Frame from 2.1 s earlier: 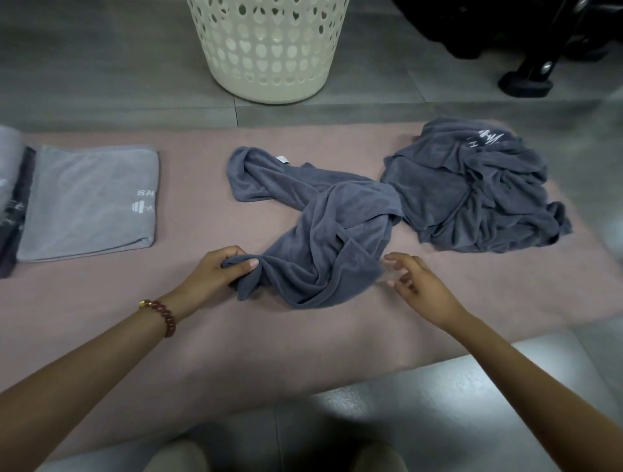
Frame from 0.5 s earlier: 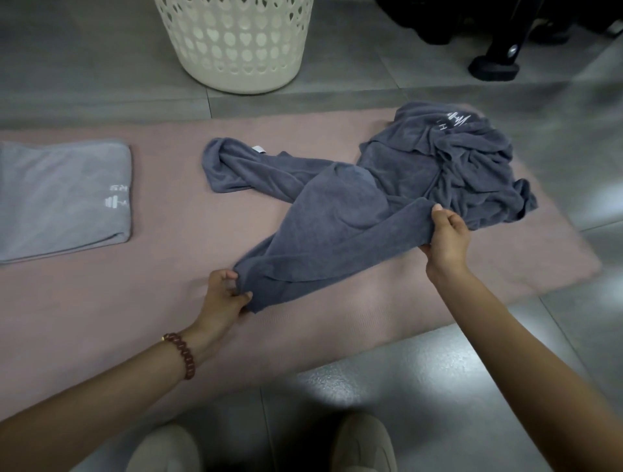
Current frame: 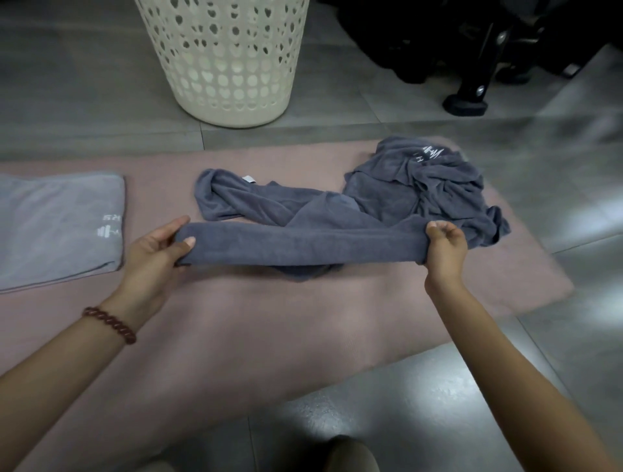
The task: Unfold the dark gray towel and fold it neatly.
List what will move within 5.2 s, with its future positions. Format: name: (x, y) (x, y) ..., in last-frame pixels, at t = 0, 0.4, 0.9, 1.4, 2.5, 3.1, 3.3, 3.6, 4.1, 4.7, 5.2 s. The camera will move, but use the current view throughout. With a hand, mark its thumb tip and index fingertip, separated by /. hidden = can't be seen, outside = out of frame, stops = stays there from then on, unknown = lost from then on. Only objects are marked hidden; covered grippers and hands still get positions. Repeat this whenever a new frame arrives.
dark gray towel: (307, 234) (300, 113) hidden hidden (271, 172) (263, 244) (260, 252) (267, 266) (263, 275) (256, 234) (254, 249)
left hand: (190, 240)/(187, 217) outside unknown
right hand: (432, 223)/(433, 226) outside unknown

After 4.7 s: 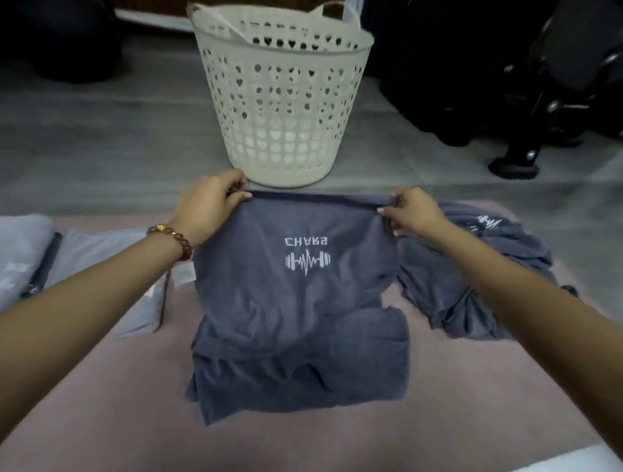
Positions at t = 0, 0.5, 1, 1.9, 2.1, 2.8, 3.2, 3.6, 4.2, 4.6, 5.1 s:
dark gray towel: (300, 307) (297, 323) (297, 325) (296, 334) (297, 327) (300, 311) (304, 276) (335, 31) outside (358, 85) (304, 296)
left hand: (248, 196)/(241, 195) (222, 350)/(226, 349) (213, 395)/(229, 385) (194, 354)/(199, 348) (185, 296)/(199, 292) (179, 243)/(190, 237) (164, 166)/(177, 153) outside unknown
right hand: (380, 216)/(392, 217) (394, 338)/(395, 337) (403, 363)/(408, 363) (418, 331)/(413, 328) (423, 272)/(425, 265) (433, 232)/(431, 227) (454, 180)/(458, 168) outside outside outside (387, 195)/(373, 195)

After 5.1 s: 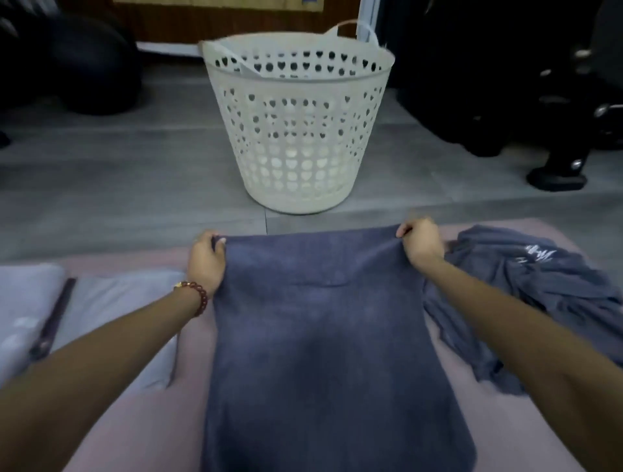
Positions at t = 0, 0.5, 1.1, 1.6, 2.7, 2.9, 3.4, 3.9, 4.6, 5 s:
dark gray towel: (326, 355) (326, 361) (322, 371) (328, 385) (326, 389) (324, 393) (325, 467) (325, 461) (320, 422) (322, 418)
left hand: (218, 239)/(218, 241) (278, 278)/(277, 265) (233, 448)/(212, 417) outside outside outside outside (238, 384)/(233, 347) (243, 305)/(233, 309) (243, 310)/(241, 305)
right hand: (414, 237)/(398, 238) (346, 273)/(342, 262) (444, 431)/(448, 440) (463, 439)/(472, 461) outside outside/(449, 434) outside (399, 368)/(397, 333) (392, 301)/(396, 303) (393, 308)/(394, 304)

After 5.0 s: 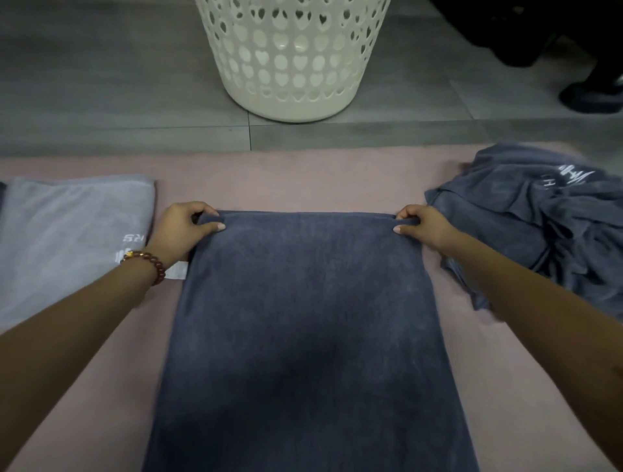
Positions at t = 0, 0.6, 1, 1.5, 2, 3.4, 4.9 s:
dark gray towel: (310, 341) (302, 278) (300, 284) (300, 282) (299, 374) (303, 393) (304, 371)
left hand: (220, 227)/(218, 221) (202, 165)/(199, 160) (239, 194)/(239, 173) (207, 181)/(209, 174) (145, 415)/(147, 418) outside (180, 324)/(166, 306)
right hand: (395, 231)/(397, 226) (400, 165)/(396, 162) (344, 203)/(346, 180) (384, 176)/(385, 169) (442, 403)/(444, 398) (468, 452)/(460, 460) (418, 292)/(415, 277)

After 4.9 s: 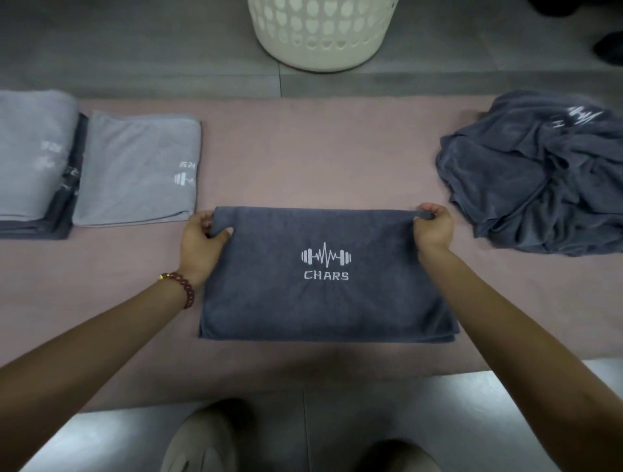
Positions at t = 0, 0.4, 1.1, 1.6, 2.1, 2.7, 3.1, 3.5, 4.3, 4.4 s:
dark gray towel: (324, 274) (326, 274) (321, 279) (360, 229) (331, 155) (308, 193) (342, 203) (358, 186) (336, 267) (336, 266)
left hand: (227, 229)/(217, 215) (225, 209)/(215, 203) (338, 235)/(337, 218) (373, 174)/(402, 170) (342, 64)/(385, 7) (269, 131)/(295, 89) (287, 114)/(298, 78) (283, 208)/(292, 187) (288, 272)/(276, 277) (287, 251)/(285, 253)
right hand: (424, 218)/(423, 207) (424, 220)/(423, 210) (433, 234)/(435, 225) (390, 271)/(348, 302) (388, 199)/(326, 226) (390, 215)/(359, 204) (419, 158)/(444, 134) (402, 256)/(425, 206) (392, 286)/(392, 277) (390, 260)/(390, 256)

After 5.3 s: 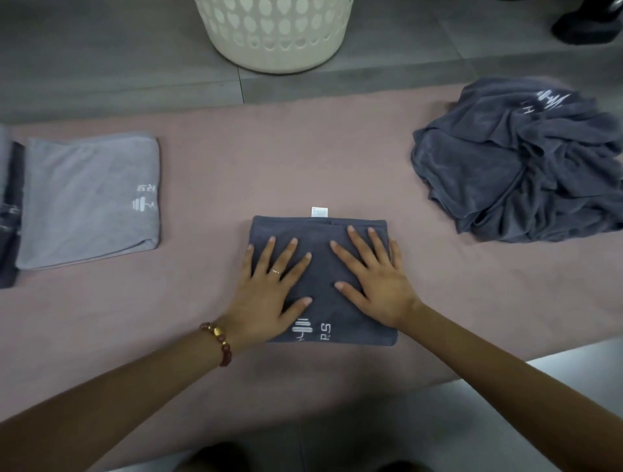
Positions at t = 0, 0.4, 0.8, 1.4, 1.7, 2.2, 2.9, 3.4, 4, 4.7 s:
dark gray towel: (321, 280) (322, 279) (320, 281) (317, 282) (320, 280) (335, 267) (84, 190) (68, 185) (69, 191) (70, 201)
left hand: (307, 298)/(304, 259) (295, 311)/(292, 262) (290, 293)/(273, 240) (286, 266)/(271, 205) (287, 237)/(257, 189) (316, 193)/(323, 175) outside (40, 254)/(27, 241) (24, 259)/(20, 251) (84, 246)/(33, 225)
right hand: (338, 282)/(338, 241) (343, 265)/(354, 218) (362, 282)/(387, 240) (346, 263)/(343, 256) (356, 283)/(349, 285) (331, 299)/(273, 324) (146, 168)/(151, 156) (123, 211)/(114, 192) (111, 233)/(117, 203) (125, 229)/(125, 185)

